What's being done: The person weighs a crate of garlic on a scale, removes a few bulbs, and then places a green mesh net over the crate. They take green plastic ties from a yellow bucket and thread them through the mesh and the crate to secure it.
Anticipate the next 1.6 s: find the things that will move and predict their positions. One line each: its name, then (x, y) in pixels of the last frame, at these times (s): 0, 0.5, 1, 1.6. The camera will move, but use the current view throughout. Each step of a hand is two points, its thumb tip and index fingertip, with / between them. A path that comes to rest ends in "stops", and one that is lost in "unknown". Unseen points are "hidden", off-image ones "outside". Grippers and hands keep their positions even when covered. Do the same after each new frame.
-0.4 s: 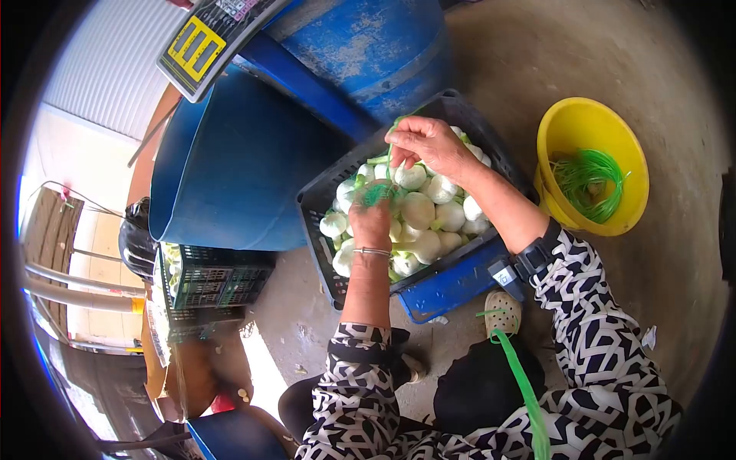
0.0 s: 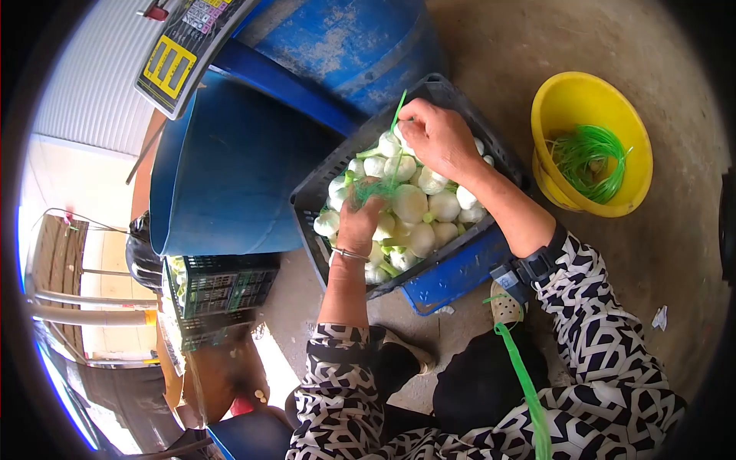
green mesh net: (375, 190) (388, 200) (378, 195) (375, 205)
green plastic tie: (397, 120) (358, 137) (373, 128) hidden
left hand: (377, 194)/(382, 186) (394, 208)/(380, 195) (385, 200)/(375, 189) (381, 211)/(374, 195)
right hand: (404, 126)/(405, 115) (369, 173)/(373, 166) (373, 165)/(374, 164) (372, 163)/(374, 164)

